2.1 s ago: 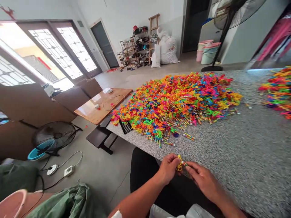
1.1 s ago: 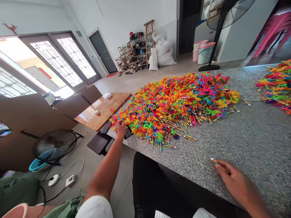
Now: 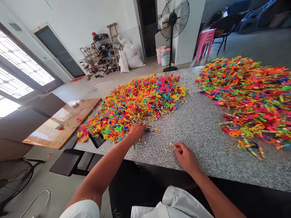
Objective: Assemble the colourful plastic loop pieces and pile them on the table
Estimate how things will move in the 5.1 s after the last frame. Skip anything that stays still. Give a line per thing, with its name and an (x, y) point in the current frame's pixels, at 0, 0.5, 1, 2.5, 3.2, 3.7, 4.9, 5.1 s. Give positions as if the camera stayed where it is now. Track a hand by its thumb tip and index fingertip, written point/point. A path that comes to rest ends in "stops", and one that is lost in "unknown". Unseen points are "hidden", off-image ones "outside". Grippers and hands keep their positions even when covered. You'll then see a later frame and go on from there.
striped stick with white tip: (175, 147) (172, 141) (170, 145) (190, 142) hidden hidden hidden hidden
green and red loop piece: hidden (150, 127) (160, 144) (182, 140) hidden hidden hidden hidden
striped stick with white tip: (155, 130) (155, 130) (155, 130) (155, 130) (155, 130) (156, 134) (176, 136) (173, 135)
pink plastic loop piece: hidden hidden hidden hidden hidden hidden (160, 126) (151, 130)
left hand: (144, 132)/(145, 130) (152, 130)/(149, 132) (162, 147)/(160, 147) (161, 139)/(162, 136) (146, 126)/(147, 123) (157, 116)/(153, 115) (163, 127)/(162, 128) (155, 130)/(153, 131)
right hand: (174, 148)/(174, 147) (172, 142)/(171, 142) (169, 145)/(168, 144) (191, 142)/(190, 140) (158, 128)/(157, 125) (158, 133)/(158, 132) (176, 137)/(175, 138) (172, 135)/(171, 135)

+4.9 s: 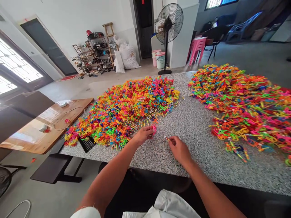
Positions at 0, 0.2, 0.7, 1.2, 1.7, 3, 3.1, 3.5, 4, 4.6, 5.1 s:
striped stick with white tip: (169, 139) (166, 139) (163, 139) (160, 139) (156, 139) (157, 144) (157, 145) (165, 144) (166, 144) (162, 146) (159, 146)
pink plastic loop piece: (154, 129) (145, 133) (137, 140) (140, 139) (143, 139) (150, 144) (150, 144) (144, 136) hidden hidden hidden
dark blue plastic ring: (151, 129) (151, 129) (152, 130) (149, 136) (150, 142) (153, 135) stops
left hand: (156, 130)/(155, 130) (148, 133)/(147, 134) (141, 139)/(138, 137) (144, 140)/(141, 138) (148, 141)/(146, 139) (153, 145)/(153, 141) (154, 145)/(154, 141) (145, 140)/(147, 138) (156, 123)/(156, 121) (100, 124)/(100, 123) (108, 135)/(109, 129)
right hand: (169, 140)/(168, 141) (165, 138)/(164, 138) (153, 130)/(153, 128) (153, 134)/(152, 135) (153, 140)/(152, 142) (158, 145)/(158, 144) (158, 145)/(158, 144) (165, 145)/(165, 145) (165, 146)/(164, 146) (165, 148)/(165, 146) (164, 148)/(164, 147)

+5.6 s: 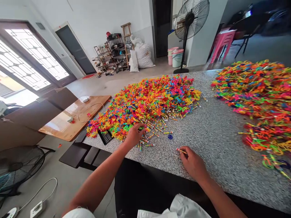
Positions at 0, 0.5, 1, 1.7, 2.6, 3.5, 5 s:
striped stick with white tip: (182, 151) (185, 143) (192, 146) (191, 155) (233, 140) hidden hidden
green and orange loop piece: (141, 128) (176, 138) (181, 148) (182, 153) (221, 137) hidden hidden
light blue and yellow loop piece: hidden hidden hidden hidden hidden (148, 137) (176, 147)
striped stick with white tip: hidden hidden hidden hidden hidden (163, 148) (182, 148)
left hand: (145, 129)/(146, 127) (177, 139)/(174, 140) (182, 151)/(183, 147) (183, 154)/(182, 140) (156, 138)/(158, 132) (145, 135)/(147, 130) (178, 149)/(174, 145)
right hand: (181, 152)/(180, 151) (185, 143)/(184, 142) (193, 146)/(190, 146) (191, 154)/(188, 153) (228, 142)/(227, 142) (162, 149)/(162, 149) (181, 146)/(181, 145)

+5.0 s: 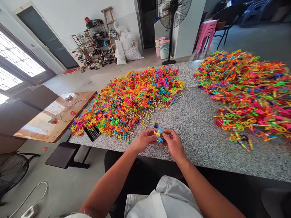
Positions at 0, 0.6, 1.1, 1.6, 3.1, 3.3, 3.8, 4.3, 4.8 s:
light blue and yellow loop piece: (159, 135) (159, 135) (160, 138) (216, 112) hidden hidden hidden hidden hidden
striped stick with white tip: (165, 135) (165, 137) (166, 138) (223, 115) hidden hidden hidden hidden hidden
dark blue and orange loop piece: hidden hidden hidden hidden (148, 127) (148, 127) (206, 112) stops
striped stick with white tip: hidden hidden hidden hidden (154, 130) (154, 131) (213, 115) stops
pink and yellow loop piece: hidden hidden hidden hidden hidden hidden hidden (140, 123) (148, 123)
left hand: (160, 136)/(158, 133) (161, 137)/(159, 137) (162, 139)/(159, 141) (137, 124)/(136, 121) (147, 127)/(147, 128) (148, 127)/(148, 129) (140, 124)/(139, 123) (140, 126)/(138, 125) (148, 127)/(147, 127)
right hand: (163, 133)/(164, 133) (165, 135)/(165, 137) (165, 135)/(166, 138) (211, 118)/(209, 121) (152, 130)/(153, 129) (152, 130)/(153, 130) (196, 117)/(194, 117) (146, 126)/(146, 126) (154, 128)/(156, 128)

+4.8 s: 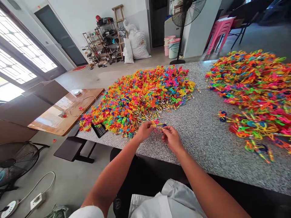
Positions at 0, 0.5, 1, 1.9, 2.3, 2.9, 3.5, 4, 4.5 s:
pink and yellow loop piece: (156, 124) (158, 131) (161, 133) hidden hidden hidden hidden hidden hidden
striped stick with white tip: (163, 128) (167, 131) (169, 133) hidden hidden hidden hidden hidden hidden
blue, orange and green loop piece: hidden hidden hidden hidden (149, 120) (158, 135) (159, 137) (161, 137) (162, 137)
striped stick with white tip: hidden hidden hidden hidden (161, 125) (165, 136) (166, 138) (167, 136) (169, 135)
left hand: (156, 127)/(154, 127) (160, 130)/(160, 131) (163, 132)/(162, 137) (141, 113)/(143, 109) (148, 124)/(148, 123) (159, 137)/(162, 123) (160, 140)/(162, 122) (161, 139)/(161, 122) (163, 139)/(164, 128)
right hand: (162, 129)/(164, 129) (166, 131)/(167, 131) (167, 133)/(167, 134) (155, 125)/(155, 123) (162, 127)/(162, 128) (164, 132)/(164, 132) (163, 134)/(163, 134) (164, 136)/(164, 135) (166, 136)/(166, 135)

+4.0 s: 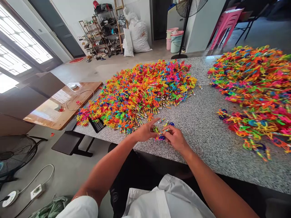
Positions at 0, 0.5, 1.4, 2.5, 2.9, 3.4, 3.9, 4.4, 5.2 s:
orange and yellow loop piece: hidden hidden hidden (148, 118) (152, 115) (156, 125) (160, 125) (162, 127) hidden
striped stick with white tip: hidden hidden hidden (160, 122) (164, 120) (165, 124) (167, 129) (169, 131) hidden
left hand: (159, 136)/(160, 118) (162, 136)/(163, 125) (164, 129)/(159, 134) (148, 117)/(150, 113) (151, 114)/(149, 114) (158, 122)/(156, 122) (160, 123)/(157, 125) (163, 126)/(160, 130) (154, 109)/(152, 106)
right hand: (163, 133)/(162, 132) (165, 133)/(164, 132) (162, 135)/(163, 134) (162, 122)/(160, 122) (161, 121)/(161, 121) (163, 127)/(163, 125) (163, 128)/(161, 128) (164, 131)/(163, 130) (202, 115)/(197, 116)

